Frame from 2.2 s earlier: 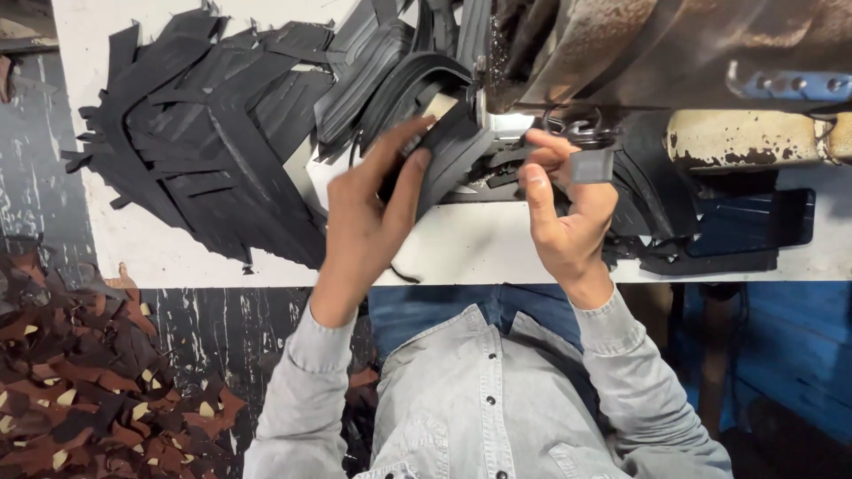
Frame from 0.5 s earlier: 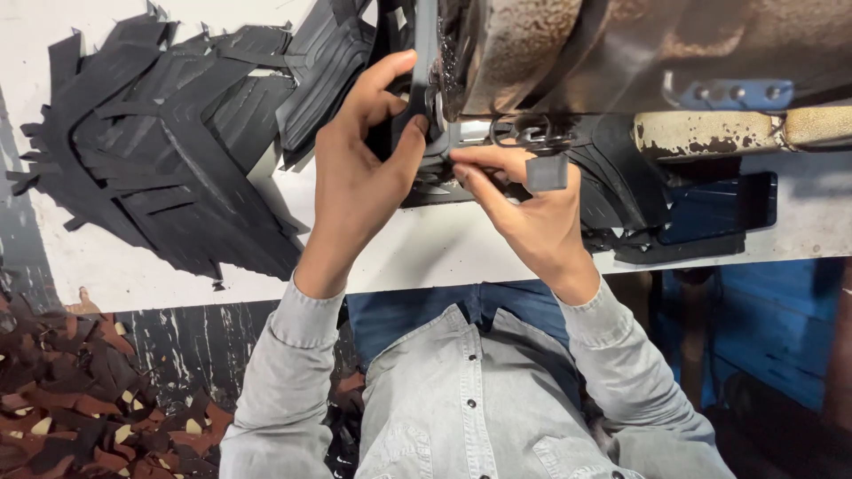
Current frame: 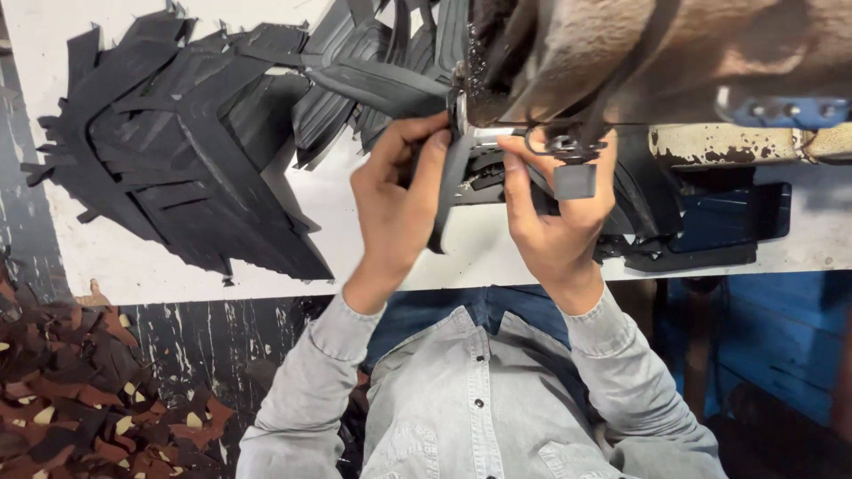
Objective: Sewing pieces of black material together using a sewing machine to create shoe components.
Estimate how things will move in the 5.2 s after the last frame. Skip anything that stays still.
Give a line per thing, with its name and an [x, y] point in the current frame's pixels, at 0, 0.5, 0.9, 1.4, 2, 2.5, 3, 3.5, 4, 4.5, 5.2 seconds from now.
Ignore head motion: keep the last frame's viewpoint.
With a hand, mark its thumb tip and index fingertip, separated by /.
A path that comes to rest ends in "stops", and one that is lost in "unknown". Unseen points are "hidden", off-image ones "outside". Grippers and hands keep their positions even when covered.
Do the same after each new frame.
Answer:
black V-shaped shoe piece: [433, 104] [433, 116] [448, 90] [432, 48] [455, 18] hidden hidden hidden hidden hidden hidden
black V-shaped shoe piece: hidden hidden hidden hidden hidden [472, 216] [463, 227] [468, 188] [461, 130] [464, 131] [438, 57]
left hand: [444, 138]/[448, 121] [447, 223]/[420, 164] [446, 204]/[429, 160] [450, 128]/[438, 87] [449, 129]/[452, 40] [452, 179]/[441, 126] [447, 181]/[433, 124] [453, 207]/[441, 152] [444, 137]/[440, 100] [436, 171]/[427, 123] [444, 166]/[436, 122]
right hand: [508, 157]/[506, 137] [477, 166]/[473, 146] [481, 163]/[476, 143] [505, 140]/[505, 136] [552, 95]/[573, 68] [465, 255]/[475, 234] [479, 252]/[486, 236] [500, 193]/[499, 169] [509, 142]/[522, 131] [470, 192]/[493, 134] [610, 156]/[655, 125]

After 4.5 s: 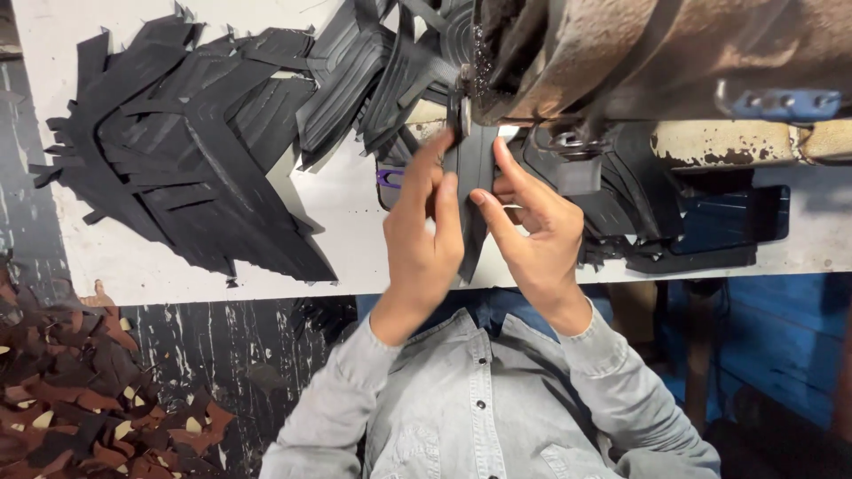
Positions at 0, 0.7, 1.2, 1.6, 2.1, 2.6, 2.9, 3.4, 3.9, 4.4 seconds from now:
black V-shaped shoe piece: [475, 140] [450, 68] [439, 56] [439, 56] hidden hidden hidden hidden hidden hidden
black V-shaped shoe piece: hidden [589, 192] [563, 215] [464, 236] [457, 242] [465, 214] [461, 180] [464, 154] [453, 130] [451, 77]
left hand: [446, 178]/[438, 132] [453, 174]/[446, 131] [454, 183]/[445, 148] [453, 212]/[452, 164] [449, 178]/[440, 130] [451, 223]/[437, 174] [448, 199]/[433, 155] [435, 144]/[425, 97] [444, 208]/[432, 160] [447, 143]/[434, 99]
right hand: [479, 199]/[502, 142] [616, 163]/[659, 132] [539, 235]/[557, 231] [463, 293]/[472, 277] [474, 275]/[476, 263] [500, 228]/[498, 217] [498, 187]/[495, 172] [478, 189]/[484, 150] [489, 171]/[490, 154] [490, 173]/[492, 156]

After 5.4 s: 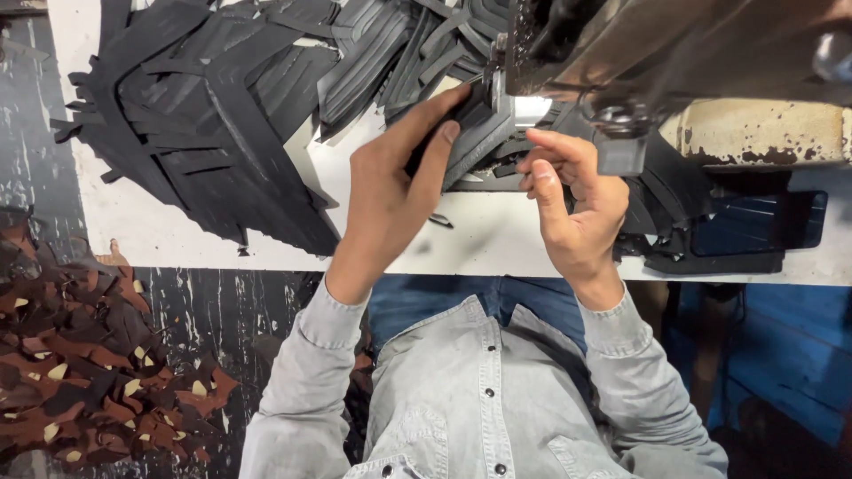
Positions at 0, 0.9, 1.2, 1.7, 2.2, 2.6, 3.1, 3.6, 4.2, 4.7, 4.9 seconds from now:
black V-shaped shoe piece: [469, 133] [460, 122] [475, 142] [463, 205] [483, 203] [484, 195] [490, 202] [481, 202] [487, 152] [499, 114] [483, 62]
left hand: [450, 125]/[459, 85] [455, 109]/[477, 79] [452, 137]/[461, 83] [445, 222]/[436, 175] [466, 234]/[446, 171] [462, 226]/[457, 215] [485, 231]/[461, 170] [470, 232]/[450, 173] [480, 163]/[468, 106] [489, 99]/[478, 38] [484, 103]/[488, 79]
right hand: [537, 161]/[536, 132] [558, 223]/[553, 203] [545, 216]/[541, 198] [505, 151]/[504, 126] [512, 143]/[513, 126] [511, 133]/[512, 119] [486, 156]/[471, 138] [511, 150]/[510, 130] [518, 152]/[517, 133] [534, 156]/[527, 135] [555, 138]/[555, 116]

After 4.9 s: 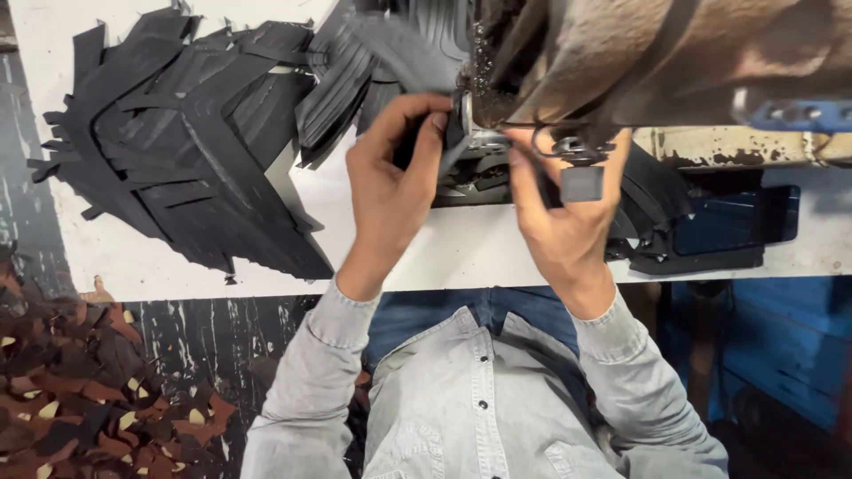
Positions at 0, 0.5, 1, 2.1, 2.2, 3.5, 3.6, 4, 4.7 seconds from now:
black V-shaped shoe piece: [433, 80] [448, 134] [454, 118] [434, 49] [446, 109] hidden hidden hidden hidden
black V-shaped shoe piece: hidden hidden hidden hidden [417, 12] [463, 231] [464, 234] [467, 216] [481, 152]
left hand: [439, 121]/[442, 95] [453, 209]/[425, 147] [449, 218]/[426, 160] [451, 120]/[446, 93] [448, 119]/[450, 98] [450, 175]/[434, 120] [451, 179]/[437, 131] [449, 202]/[438, 150] [443, 126]/[452, 97]
right hand: [513, 153]/[509, 132] [485, 174]/[480, 153] [485, 173]/[481, 151] [497, 43]/[470, 44] [406, 25]/[375, 28] [475, 259]/[483, 246] [478, 256]/[485, 242] [491, 226]/[496, 207] [508, 162]/[513, 132]

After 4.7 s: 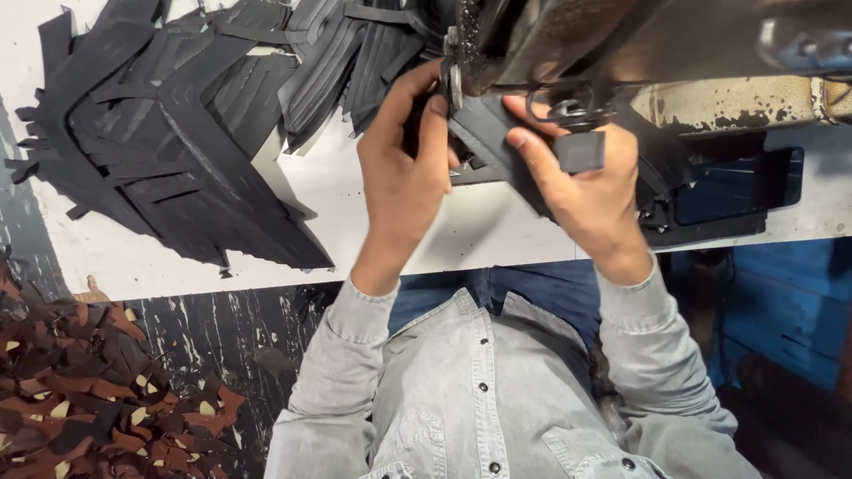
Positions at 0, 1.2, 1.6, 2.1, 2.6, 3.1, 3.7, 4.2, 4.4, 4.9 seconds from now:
black V-shaped shoe piece: [482, 126] [436, 55] hidden hidden hidden hidden hidden hidden hidden hidden
black V-shaped shoe piece: hidden [568, 172] [474, 207] [454, 215] [453, 190] [463, 130] [447, 122] [437, 80] [435, 50] hidden
left hand: [441, 100]/[449, 68] [437, 117]/[427, 71] [464, 190]/[455, 152] [443, 150]/[434, 106] [444, 184]/[420, 130] [442, 134]/[426, 82] [441, 184]/[423, 130] [435, 150]/[421, 106] [435, 118]/[423, 79] [438, 25]/outside
right hand: [512, 136]/[516, 103] [550, 159]/[578, 128] [462, 275]/[484, 250] [466, 259]/[476, 246] [490, 207]/[491, 193] [511, 130]/[504, 111] [476, 146]/[480, 118] [478, 136]/[477, 120] [479, 136]/[479, 119] [513, 132]/[523, 98]

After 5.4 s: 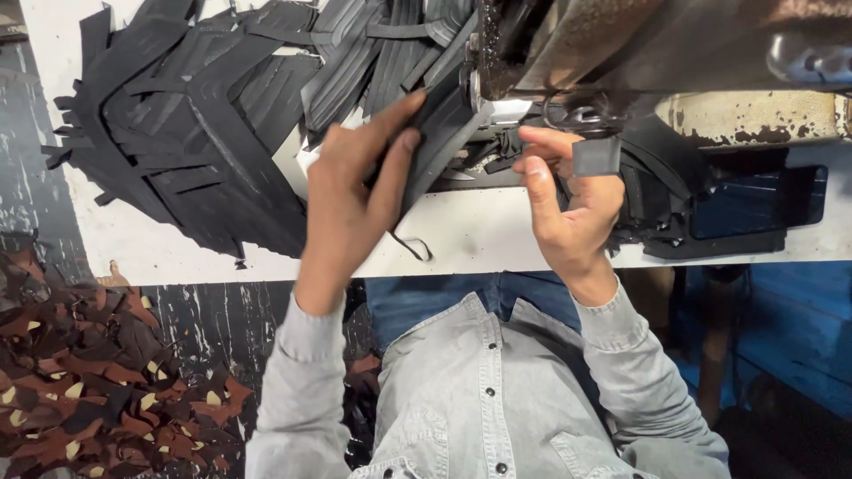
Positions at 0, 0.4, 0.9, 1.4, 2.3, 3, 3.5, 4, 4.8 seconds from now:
black V-shaped shoe piece: [442, 133] [467, 212] [473, 210] [465, 173] [457, 66] [457, 99] [461, 83] [444, 40] hidden
left hand: [410, 134]/[414, 101] [454, 203]/[427, 142] [464, 229]/[434, 169] [457, 186]/[436, 126] [447, 94]/[453, 70] [456, 203]/[433, 147] [454, 160]/[436, 107] [468, 103]/[458, 76] [451, 83]/[468, 19]
right hand: [532, 159]/[535, 128] [495, 146]/[495, 118] [495, 144]/[493, 123] [494, 141]/[490, 121] [526, 138]/[533, 112] [492, 142]/[487, 122] [496, 140]/[491, 119] [539, 116]/[530, 120] [562, 135]/[572, 129]

